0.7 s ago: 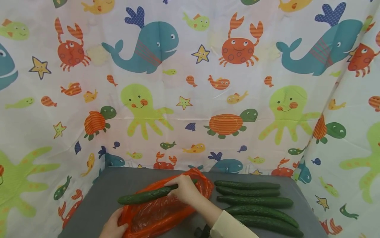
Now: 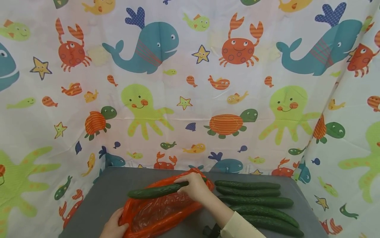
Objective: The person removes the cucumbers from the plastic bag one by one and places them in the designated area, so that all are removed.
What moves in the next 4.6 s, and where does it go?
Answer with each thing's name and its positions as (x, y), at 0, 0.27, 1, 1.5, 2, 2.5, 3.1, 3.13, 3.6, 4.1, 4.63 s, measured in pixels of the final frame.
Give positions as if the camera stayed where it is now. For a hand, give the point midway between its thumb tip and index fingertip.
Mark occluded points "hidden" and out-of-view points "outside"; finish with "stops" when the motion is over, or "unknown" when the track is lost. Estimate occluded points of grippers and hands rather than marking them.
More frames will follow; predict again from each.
green cucumber: (166, 190) (171, 189) (184, 185) (193, 184) (201, 185) (208, 186) (215, 190) (215, 190) (224, 193) (234, 200) (241, 207)
right hand: (177, 186) (182, 185) (195, 182) (203, 182) (212, 183) (219, 184) (227, 187) (228, 188) (237, 192) (247, 200) (254, 207)

